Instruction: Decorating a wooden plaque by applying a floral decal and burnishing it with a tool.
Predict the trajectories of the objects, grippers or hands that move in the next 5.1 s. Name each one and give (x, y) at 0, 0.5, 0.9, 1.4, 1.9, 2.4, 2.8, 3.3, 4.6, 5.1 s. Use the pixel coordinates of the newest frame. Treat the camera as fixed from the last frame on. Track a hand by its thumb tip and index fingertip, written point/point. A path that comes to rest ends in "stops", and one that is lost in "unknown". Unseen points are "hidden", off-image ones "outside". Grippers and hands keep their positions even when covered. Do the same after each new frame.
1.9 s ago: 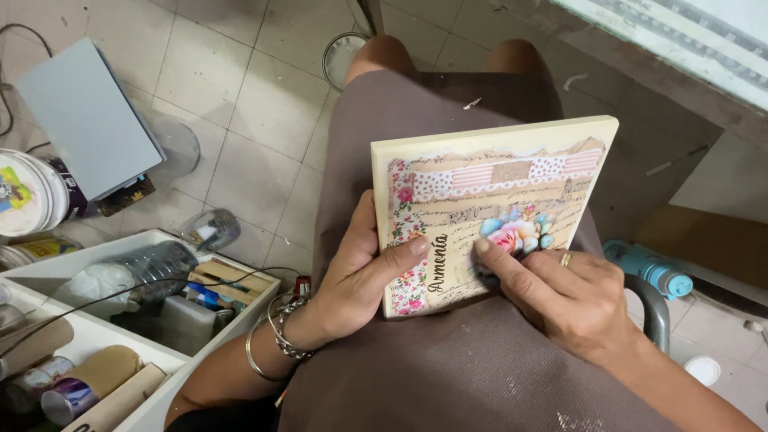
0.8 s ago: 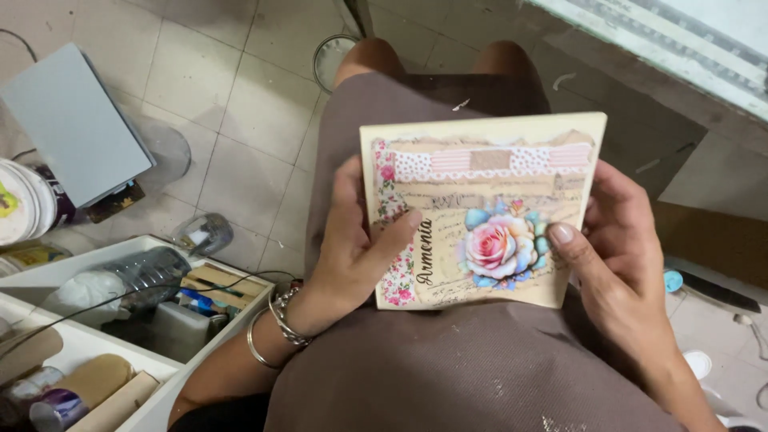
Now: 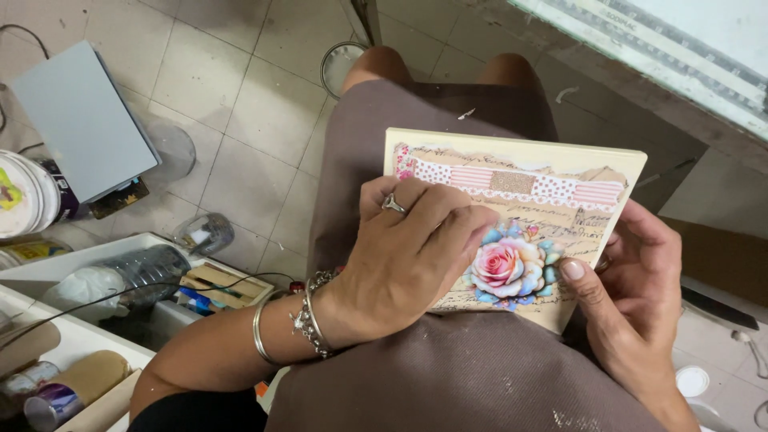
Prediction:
wooden plaque with rose decoration: (502, 230) (500, 233) (497, 235) (495, 237) (494, 240) (499, 235) (497, 232) (497, 231) (511, 207) (518, 219)
left hand: (484, 216)/(489, 216) (491, 210)/(485, 222) (484, 208)/(489, 220) (483, 211)/(483, 224) (476, 220)/(486, 231) (477, 214)/(483, 224) (486, 214)/(490, 204) (521, 186)/(499, 142) (512, 164)/(472, 183) (514, 196)/(460, 202)
right hand: (570, 267)/(616, 201) (569, 273)/(615, 203) (568, 275)/(611, 205) (566, 275)/(612, 208) (567, 278)/(608, 213) (566, 280)/(615, 213) (567, 274)/(615, 207) (562, 249)/(609, 227) (605, 206)/(659, 176) (588, 206)/(636, 193)

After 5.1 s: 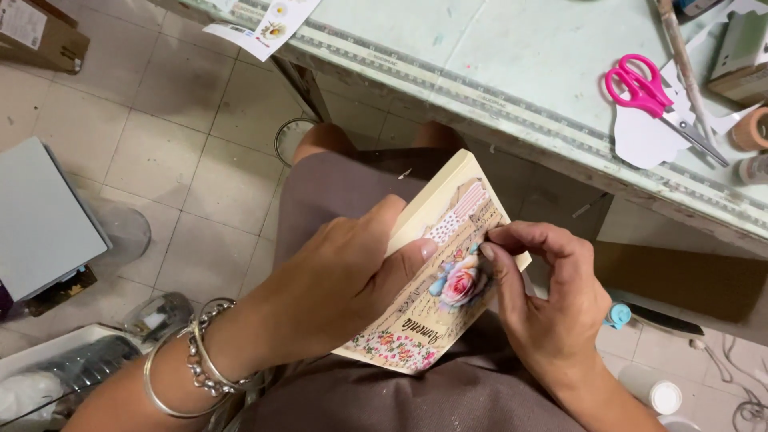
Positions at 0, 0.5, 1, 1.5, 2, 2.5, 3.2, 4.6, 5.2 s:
left hand: (425, 248)/(385, 258) (437, 256)/(395, 266) (435, 256)/(396, 267) (432, 260)/(392, 268) (434, 264)/(396, 269) (435, 260)/(393, 271) (432, 265)/(391, 272) (429, 270)/(390, 276) (430, 272)/(394, 277)
right hand: (492, 248)/(521, 234) (494, 245)/(504, 240) (490, 248)/(509, 235) (490, 249)/(512, 243) (494, 246)/(504, 246) (491, 251)/(517, 250) (497, 250)/(511, 261) (498, 258)/(521, 265) (504, 251)/(501, 260)

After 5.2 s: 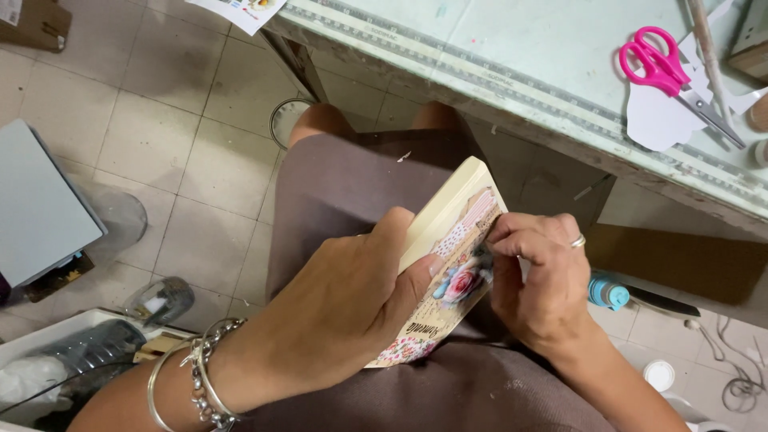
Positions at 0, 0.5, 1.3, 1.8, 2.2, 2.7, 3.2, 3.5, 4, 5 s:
wooden plaque with rose decoration: (442, 266) (445, 266) (441, 264) (438, 264) (438, 262) (437, 261) (436, 259) (436, 261) (437, 264) (474, 212)
left hand: (432, 263)/(394, 268) (432, 263)/(392, 272) (430, 261)/(391, 266) (427, 256)/(387, 264) (427, 254)/(384, 262) (425, 251)/(385, 260) (424, 251)/(384, 255) (423, 251)/(384, 258) (418, 260)/(374, 270) (423, 296)/(426, 248)
right hand: (510, 238)/(507, 248) (499, 250)/(503, 278) (503, 248)/(496, 247) (501, 260)/(493, 259) (496, 264)/(492, 263) (498, 267)/(492, 266) (504, 273)/(495, 270) (502, 275)/(494, 275) (498, 284)/(483, 285) (505, 227)/(515, 217)

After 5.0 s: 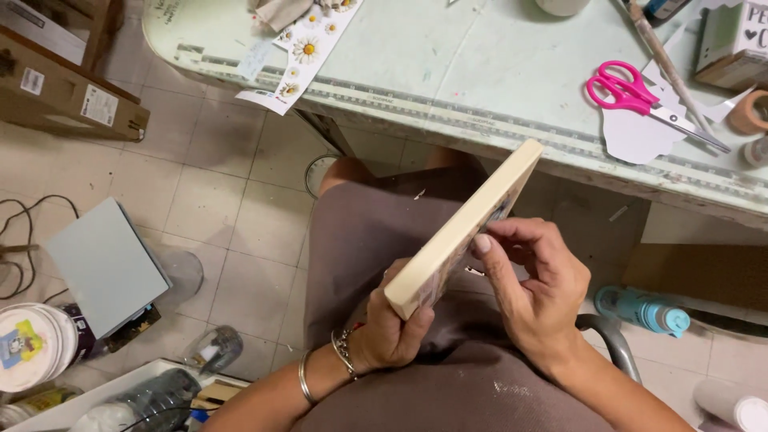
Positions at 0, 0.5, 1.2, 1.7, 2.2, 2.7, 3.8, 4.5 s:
wooden plaque with rose decoration: (464, 233) (464, 238) (427, 256) (427, 254) (425, 254) (431, 257) stops
left hand: (427, 309)/(428, 268) (428, 318)/(432, 284) (426, 289)/(418, 265) (420, 288)/(405, 276) (419, 285)/(401, 277) (425, 292)/(407, 282) (425, 293)/(408, 284) (428, 295)/(410, 287)
right hand: (484, 241)/(492, 232) (486, 237)/(493, 245) (446, 257)/(455, 265) (448, 258)/(455, 263) (445, 269)/(444, 254) (445, 264)/(450, 263) (438, 279)/(442, 267) (443, 264)/(450, 270)

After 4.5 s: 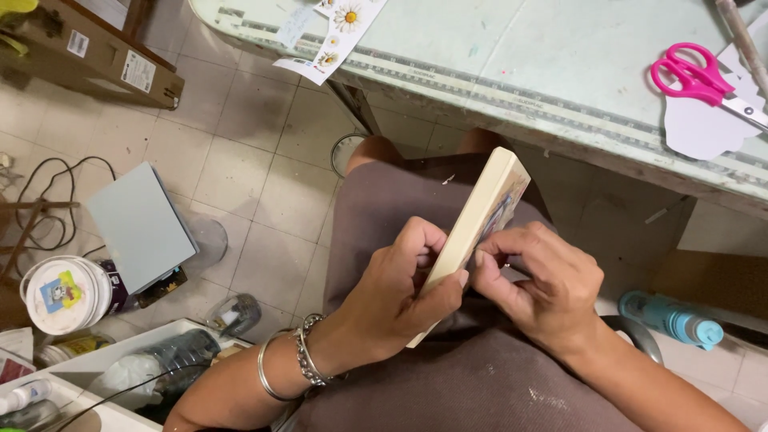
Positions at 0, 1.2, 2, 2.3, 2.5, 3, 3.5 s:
left hand: (463, 277)/(443, 268) (457, 277)/(440, 265) (428, 264)/(416, 256) (434, 263)/(417, 257) (435, 264)/(418, 259) (435, 265)/(404, 266) (440, 258)/(393, 261)
right hand: (480, 248)/(487, 255) (483, 241)/(484, 252) (487, 247)/(486, 251) (460, 267)/(486, 240) (461, 249)/(473, 241) (455, 263)/(463, 253) (465, 264)/(476, 249)

